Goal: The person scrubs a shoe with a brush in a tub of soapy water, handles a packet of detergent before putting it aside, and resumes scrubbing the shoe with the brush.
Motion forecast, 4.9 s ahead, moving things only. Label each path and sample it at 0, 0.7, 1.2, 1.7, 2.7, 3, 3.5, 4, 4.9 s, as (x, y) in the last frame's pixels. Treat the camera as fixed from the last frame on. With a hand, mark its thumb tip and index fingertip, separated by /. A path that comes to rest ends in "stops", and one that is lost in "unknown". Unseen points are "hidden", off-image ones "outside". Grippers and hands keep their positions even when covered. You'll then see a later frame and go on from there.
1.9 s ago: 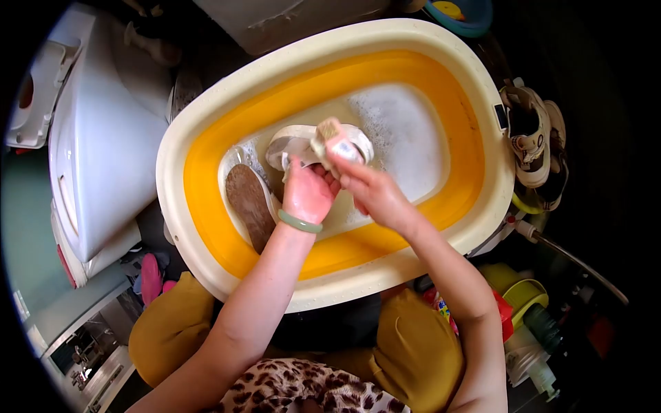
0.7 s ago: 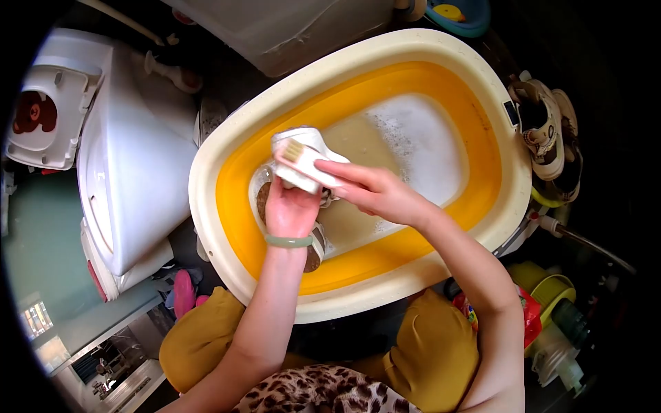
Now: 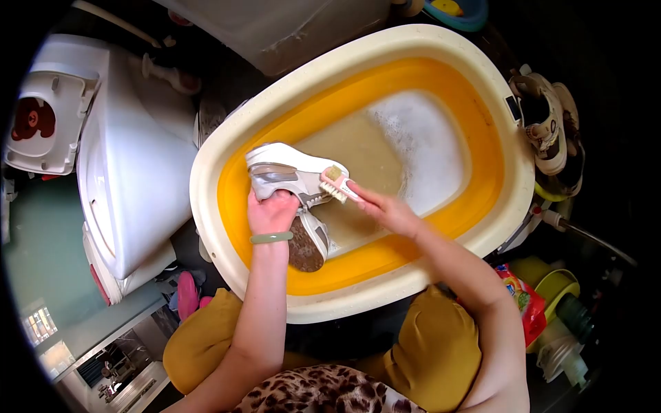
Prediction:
white and grey sneaker: (296, 173) (288, 175) (335, 178) (336, 171) (336, 180) (335, 172) (337, 173) (336, 177) (350, 168)
pink scrubbing brush: (342, 186) (282, 168) (323, 192) (317, 179) (356, 190) (289, 173) (299, 162) (348, 174) (374, 152)
left hand: (246, 165)/(257, 148) (242, 154)/(260, 144) (281, 168)/(304, 160) (281, 162)/(303, 153) (288, 171)/(305, 162) (287, 166)/(303, 158) (287, 168)/(304, 161) (289, 165)/(304, 159) (323, 148)/(341, 142)
right hand: (341, 185)/(333, 163) (295, 173)/(281, 152) (335, 197)/(321, 181) (330, 184)/(314, 168) (365, 200)/(349, 183) (305, 177)/(285, 162) (313, 172)/(290, 148) (361, 184)/(341, 164) (382, 164)/(370, 144)

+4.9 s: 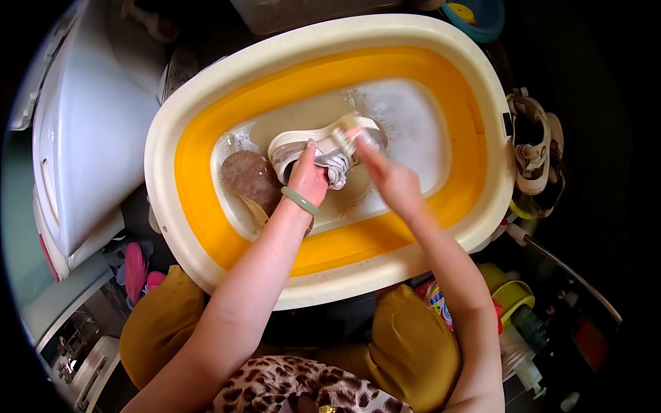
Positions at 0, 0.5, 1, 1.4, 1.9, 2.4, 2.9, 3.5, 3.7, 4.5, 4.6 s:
white and grey sneaker: (325, 150) (330, 149) (333, 148) (338, 146) (339, 140) (345, 147) (343, 149) (345, 158) (341, 158) (328, 156) (328, 156)
pink scrubbing brush: (356, 138) (358, 133) (326, 164) (346, 151) (383, 143) (345, 166) (377, 126) (370, 136) (345, 159) (330, 182) (339, 132)
left hand: (300, 123)/(321, 121) (306, 121)/(327, 118) (289, 130)/(321, 127) (314, 113)/(333, 117) (305, 115)/(329, 117) (309, 120)/(336, 121) (305, 119)/(332, 119) (337, 133)/(345, 128) (310, 124)/(325, 123) (292, 128)/(308, 125) (294, 123)/(308, 119)
right hand: (362, 152)/(353, 129) (355, 145)/(350, 122) (342, 170)/(330, 148) (344, 161)/(339, 141) (376, 160)/(377, 135) (353, 175)/(343, 152) (379, 139)/(372, 120) (367, 148)/(365, 125) (362, 170)/(346, 147) (340, 198)/(322, 176) (353, 148)/(333, 125)

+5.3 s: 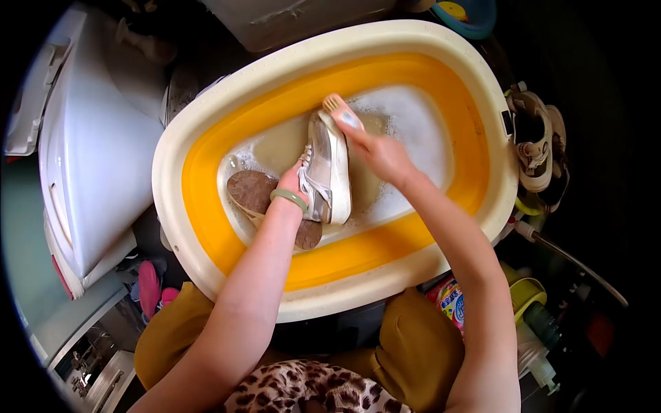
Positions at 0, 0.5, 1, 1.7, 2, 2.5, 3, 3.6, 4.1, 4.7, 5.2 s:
white and grey sneaker: (326, 168) (325, 169) (328, 154) (357, 172) (352, 128) (340, 142) (337, 149) (359, 174) (351, 146) (357, 167) (343, 132)
pink scrubbing brush: (344, 117) (334, 144) (430, 132) (441, 144) (460, 148) (464, 145) (461, 149) (458, 153) (469, 147) (464, 146) (460, 142)
left hand: (294, 139)/(309, 135) (294, 140)/(308, 135) (355, 166)/(342, 155) (356, 174)/(338, 132) (343, 134)/(351, 82) (327, 140)/(334, 95) (338, 156)/(325, 96) (356, 177)/(349, 131) (348, 148)/(332, 89) (355, 168)/(347, 121) (339, 139)/(340, 75)
right hand: (348, 129)/(333, 108) (348, 158)/(325, 140) (425, 145)/(426, 119) (435, 155)/(438, 131) (452, 157)/(455, 134) (454, 157)/(459, 131) unknown

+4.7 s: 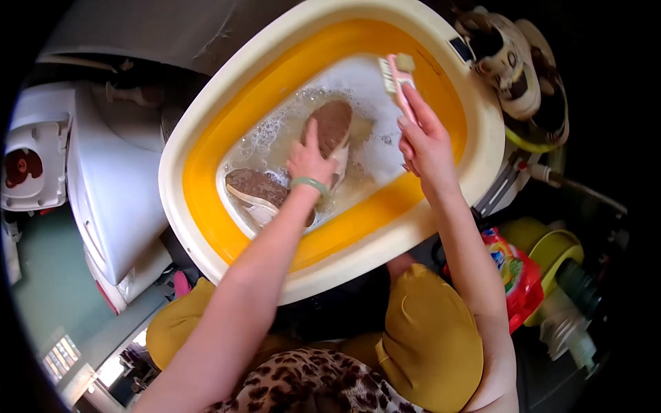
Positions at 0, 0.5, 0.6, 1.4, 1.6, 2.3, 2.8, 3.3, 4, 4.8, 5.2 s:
white and grey sneaker: (325, 142) (273, 114) (292, 122) (276, 124) (264, 113) (328, 148) (294, 127) (319, 143) (320, 152) (251, 184) (235, 198)
pink scrubbing brush: (402, 84) (396, 81) (396, 84) (398, 85) (398, 76) (405, 84) (404, 81) (396, 108) (408, 95) (409, 80) (405, 85)
left hand: (324, 144)/(302, 104) (275, 121)/(248, 71) (291, 130)/(269, 81) (279, 130)/(244, 81) (271, 121)/(229, 72) (323, 146)/(310, 100) (300, 134)/(271, 88) (316, 147)/(300, 99) (321, 156)/(296, 114) (228, 179)/(244, 148) (207, 202)/(229, 158)
right hand: (392, 108)/(395, 75) (386, 101)/(387, 71) (386, 102)/(388, 73) (387, 103)/(388, 71) (387, 95)/(388, 64) (394, 103)/(395, 72) (393, 99)/(392, 68) (384, 121)/(388, 88) (392, 112)/(394, 81) (394, 100)/(396, 67) (394, 101)/(394, 72)

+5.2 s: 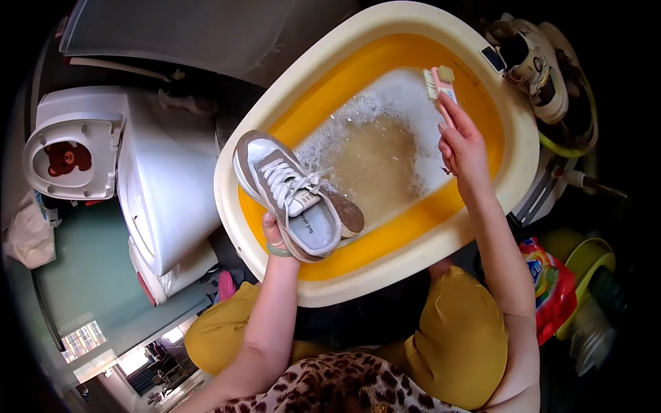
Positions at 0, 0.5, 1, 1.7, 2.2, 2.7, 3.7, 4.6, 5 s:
white and grey sneaker: (288, 197) (298, 192) (319, 189) (329, 183) (333, 183) (324, 180) (354, 144) (484, 5) (482, 10)
white and grey sneaker: (344, 214) (344, 214) (344, 214) (344, 214) (344, 214) (344, 214) (344, 214) (344, 214) (303, 199)
pink scrubbing brush: (443, 93) (440, 94) (440, 97) (444, 100) (442, 101) (441, 105) (356, 143) outside outside
left hand: (263, 198)/(284, 161) (277, 195)/(291, 159) (311, 197)/(301, 149) (329, 189)/(292, 138) (330, 190)/(296, 142) (329, 186)/(291, 139) (323, 133)/(350, 121) (304, 136)/(319, 126) (269, 164)/(270, 158)
right hand: (434, 109)/(432, 82) (430, 111)/(430, 82) (433, 115)/(430, 85) (435, 116)/(434, 86) (433, 118)/(431, 89) (432, 121)/(431, 91) (374, 158)/(373, 147) outside outside/(446, 1)

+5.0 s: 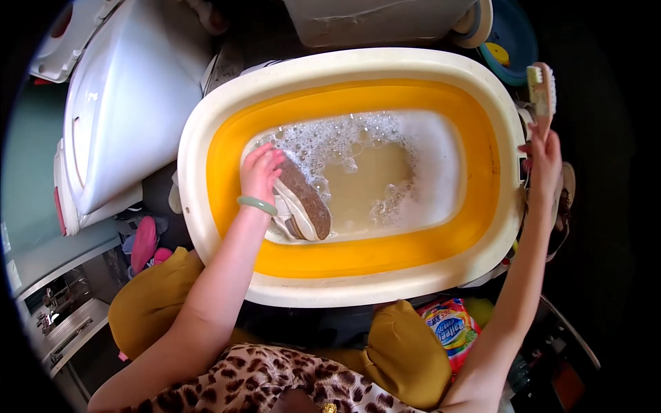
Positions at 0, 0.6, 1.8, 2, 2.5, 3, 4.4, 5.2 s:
white and grey sneaker: (292, 198) (295, 186) (312, 186) (312, 186) (308, 199) (308, 205) stops
pink scrubbing brush: (541, 100) (391, 167) (292, 194) (287, 195) (303, 194) (307, 201) (299, 200) (296, 196)
red detergent packet: (450, 332) (450, 332) (450, 332) (450, 332) (450, 332) (447, 342) (415, 344) (415, 345)
left hand: (260, 134)/(261, 127) (265, 174)/(268, 170) (294, 164)/(293, 158) (295, 161)/(294, 152) (306, 162)/(293, 160) (302, 169)/(290, 161) (300, 172)/(288, 162) (298, 170)/(292, 156)
right hand: (527, 117)/(522, 116) (385, 174)/(385, 181) (306, 220)/(307, 214) (387, 221)/(384, 205) (452, 366)/(464, 361) (450, 342)/(453, 339) (430, 354)/(439, 347) (400, 358)/(414, 355)

